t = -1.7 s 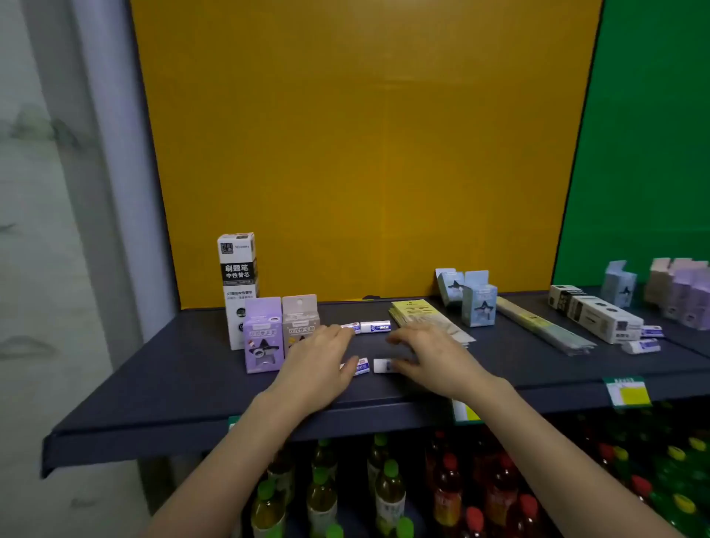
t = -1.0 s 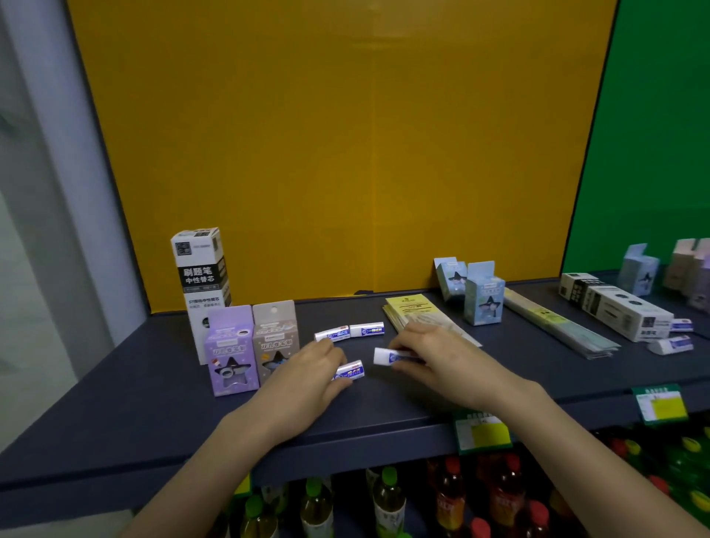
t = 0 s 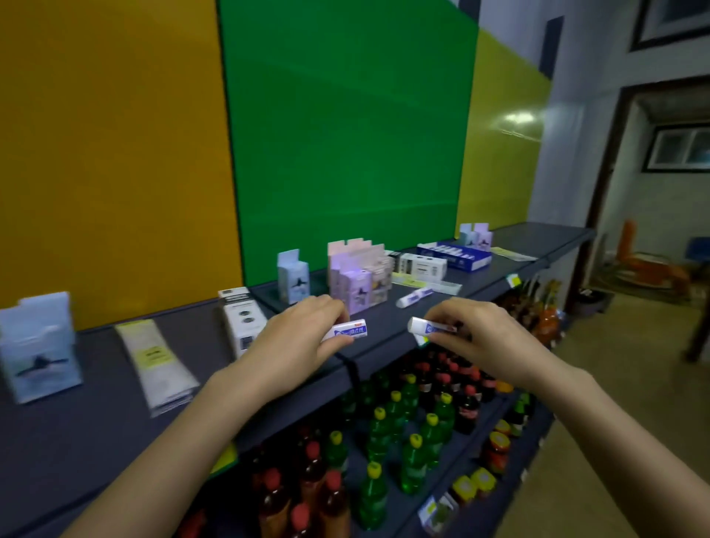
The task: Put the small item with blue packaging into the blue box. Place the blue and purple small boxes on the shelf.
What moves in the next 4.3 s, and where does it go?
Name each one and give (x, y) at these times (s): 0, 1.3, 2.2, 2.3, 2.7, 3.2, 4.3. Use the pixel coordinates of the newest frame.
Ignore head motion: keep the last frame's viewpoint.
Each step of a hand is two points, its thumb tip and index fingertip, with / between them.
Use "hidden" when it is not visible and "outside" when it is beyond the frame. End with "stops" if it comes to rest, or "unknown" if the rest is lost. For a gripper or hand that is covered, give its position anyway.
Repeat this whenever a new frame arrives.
white and blue glue stick: (346, 331) (469, 243) (459, 254) (459, 254) (459, 254) hidden hidden
white and blue glue stick: (429, 327) (484, 240) (467, 249) (467, 250) (468, 250) hidden hidden
left hand: (357, 329)/(347, 319) (471, 244)/(461, 241) (461, 251)/(453, 249) (461, 250)/(453, 250) (465, 250)/(454, 251) (478, 241)/(455, 216) (484, 231)/(464, 220)
right hand: (427, 333)/(425, 323) (485, 241)/(479, 238) (468, 248)/(460, 247) (467, 249)/(460, 248) (470, 246)/(462, 247) (489, 239)/(478, 217) (490, 225)/(477, 216)

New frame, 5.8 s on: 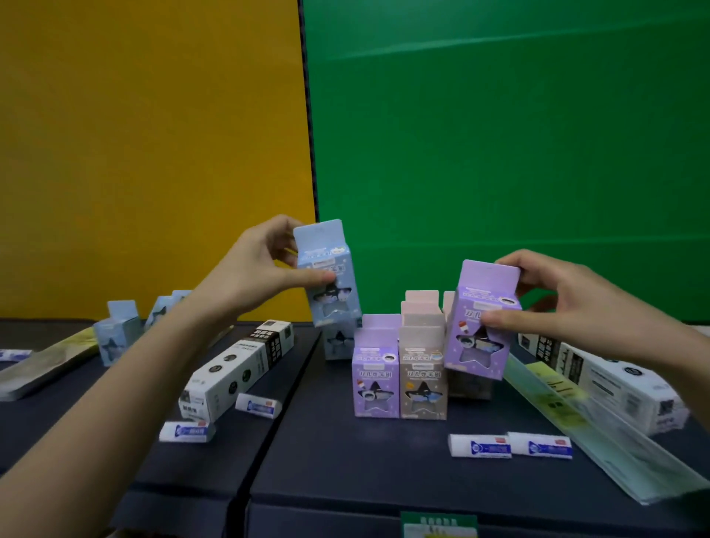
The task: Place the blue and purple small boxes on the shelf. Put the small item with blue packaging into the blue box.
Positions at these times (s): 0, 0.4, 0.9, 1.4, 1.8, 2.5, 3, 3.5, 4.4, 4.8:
small blue star-window box: (328, 274) (372, 266) (381, 305) hidden hidden hidden (377, 301) stops
small purple star-window box: (483, 319) (483, 322) (468, 313) (377, 306) (318, 351) (324, 365) stops
white and blue glue stick: (479, 446) (479, 446) (479, 446) (479, 446) (479, 446) (479, 446) (479, 446) (479, 445) outside outside
white and blue glue stick: (540, 445) (540, 445) (540, 445) (540, 445) (540, 445) (540, 445) (540, 445) (534, 446) outside outside
left hand: (337, 273)/(320, 245) (375, 268)/(364, 243) (376, 315)/(375, 291) (371, 301)/(369, 286) (298, 292)/(296, 293) (280, 318)/(281, 318) (378, 372)/(380, 369) (513, 467)/(492, 433) outside outside
right hand: (488, 325)/(479, 290) (485, 324)/(485, 292) (470, 314)/(468, 283) (373, 302)/(378, 270) (307, 344)/(319, 306) (315, 348)/(319, 310) (499, 360)/(484, 347) (534, 457)/(518, 426) outside outside

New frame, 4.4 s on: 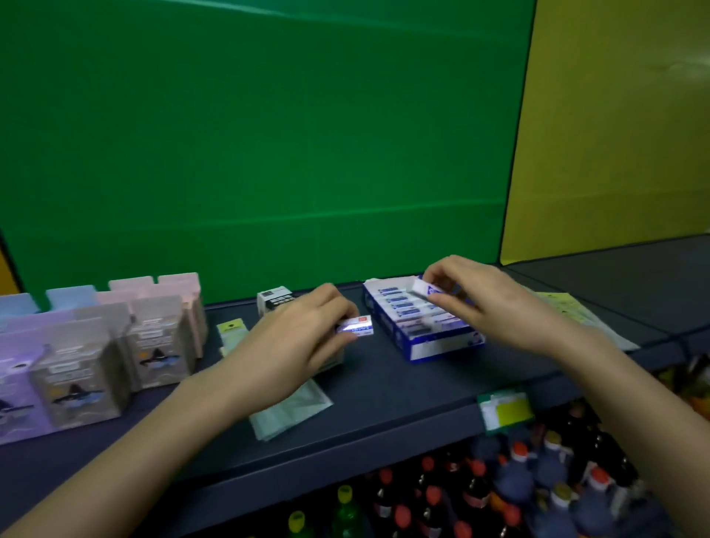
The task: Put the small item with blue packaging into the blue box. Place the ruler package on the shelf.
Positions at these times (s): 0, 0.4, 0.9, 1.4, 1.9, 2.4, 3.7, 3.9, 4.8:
white and blue glue stick: (353, 326) (430, 304) (420, 318) (418, 320) hidden hidden hidden hidden hidden
white and blue glue stick: (429, 291) (471, 295) (454, 309) (453, 312) hidden hidden hidden hidden hidden
triangle ruler set package: (571, 311) (571, 311) (571, 311) (571, 311) (571, 311) (571, 311) (493, 334) (342, 439) hidden
straight ruler package: (579, 318) (579, 318) (579, 318) (579, 318) (579, 318) (626, 293) (616, 287) (547, 325) outside
left hand: (363, 328)/(359, 318) (437, 304)/(426, 296) (428, 314)/(418, 309) (426, 315)/(420, 310) (530, 296)/(517, 298) (565, 306)/(548, 311) (504, 332)/(481, 309) (360, 439)/(328, 413) unknown
right hand: (423, 293)/(425, 286) (463, 297)/(452, 289) (447, 307)/(438, 301) (443, 309)/(435, 304) (551, 302)/(571, 299) (566, 303)/(582, 307) (566, 289)/(556, 307) (500, 324)/(489, 340) outside

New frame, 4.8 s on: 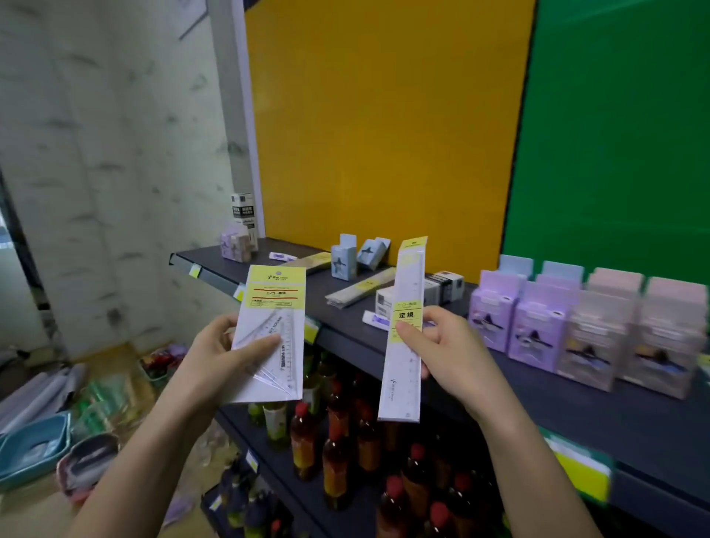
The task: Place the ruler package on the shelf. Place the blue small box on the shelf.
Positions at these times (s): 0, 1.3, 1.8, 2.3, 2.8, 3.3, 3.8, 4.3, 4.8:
triangle ruler set package: (272, 333) (314, 263) (315, 268) stops
straight ruler package: (406, 325) (354, 271) (357, 281) stops
small blue star-window box: (344, 257) (344, 257) (344, 257) (344, 257) (362, 238) (366, 236) (368, 241) (475, 212) (541, 229)
small blue star-window box: (373, 252) (373, 252) (373, 252) (373, 252) (372, 253) (372, 242) (363, 231) (437, 230) (482, 258)
left hand: (280, 338)/(266, 324) (305, 251)/(303, 251) (304, 251)/(303, 245) (329, 237)/(334, 237) (361, 246)/(362, 249) (356, 241)/(366, 233) (342, 228)/(356, 214) (419, 230)/(423, 215) (475, 256)/(476, 242)
right hand: (397, 320)/(395, 321) (353, 261)/(368, 261) (361, 269)/(374, 278) (328, 258)/(350, 236) (346, 235)/(365, 223) (352, 233)/(369, 222) (353, 237)/(373, 225) (457, 211)/(488, 193) (537, 227)/(552, 210)

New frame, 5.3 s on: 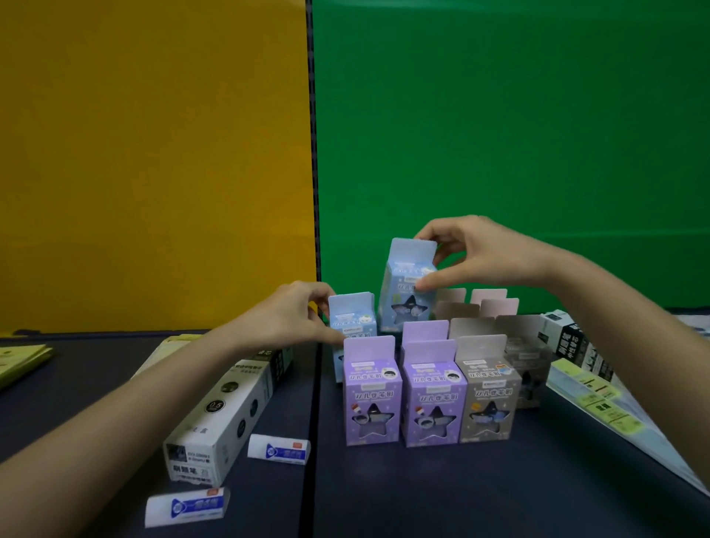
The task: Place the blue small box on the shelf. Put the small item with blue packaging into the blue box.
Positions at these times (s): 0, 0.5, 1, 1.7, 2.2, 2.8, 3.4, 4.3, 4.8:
small blue star-window box: (407, 286) (408, 315) (403, 321) (403, 315) stops
white and blue glue stick: (186, 507) (186, 507) (186, 507) (186, 507) (187, 507) (200, 502) (533, 499) outside outside
white and blue glue stick: (278, 449) (278, 449) (278, 449) (278, 449) (271, 449) (290, 479) (698, 510) outside outside
left hand: (352, 338)/(347, 314) (360, 347)/(356, 322) (362, 337)/(354, 313) (247, 343)/(258, 337) outside/(203, 477) outside/(205, 504) outside/(544, 506) outside outside
right hand: (415, 288)/(411, 261) (417, 319)/(406, 297) (415, 326)/(400, 309) (342, 291)/(326, 292) (265, 444)/(278, 431) (271, 479)/(281, 459) (704, 525)/(647, 478) outside outside

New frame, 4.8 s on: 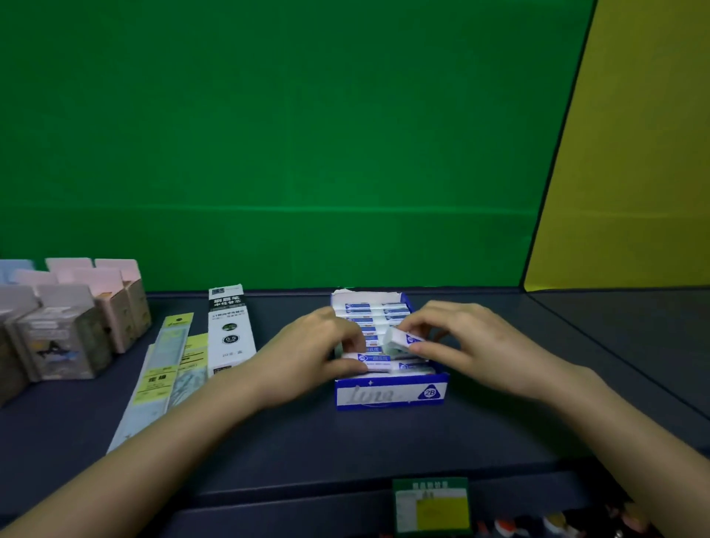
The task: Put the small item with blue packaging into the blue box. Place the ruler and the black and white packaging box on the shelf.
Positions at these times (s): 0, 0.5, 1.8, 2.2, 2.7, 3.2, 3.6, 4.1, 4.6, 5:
white and blue glue stick: (407, 343) (410, 357) hidden hidden hidden hidden hidden hidden hidden hidden
straight ruler package: (155, 383) (155, 383) (155, 383) (155, 383) (158, 385) (154, 379) (152, 382) (136, 371) outside hidden
black and white pen refill box: (230, 329) (230, 329) (230, 329) (230, 329) (233, 341) (243, 321) (239, 307) (259, 310) (44, 323) outside
left hand: (372, 363)/(364, 350) (371, 359)/(366, 344) (214, 327)/(214, 336) (150, 366)/(141, 363) (176, 373)/(153, 343) (165, 382)/(144, 339) (168, 385)/(147, 373) (150, 349)/(155, 360) outside unknown
right hand: (405, 346)/(394, 329) (402, 358)/(391, 346) (310, 312)/(302, 316) (220, 311)/(229, 311) (187, 340)/(243, 346) (216, 318)/(253, 314) (210, 321)/(247, 299) (208, 318)/(241, 294) outside/(14, 285) outside

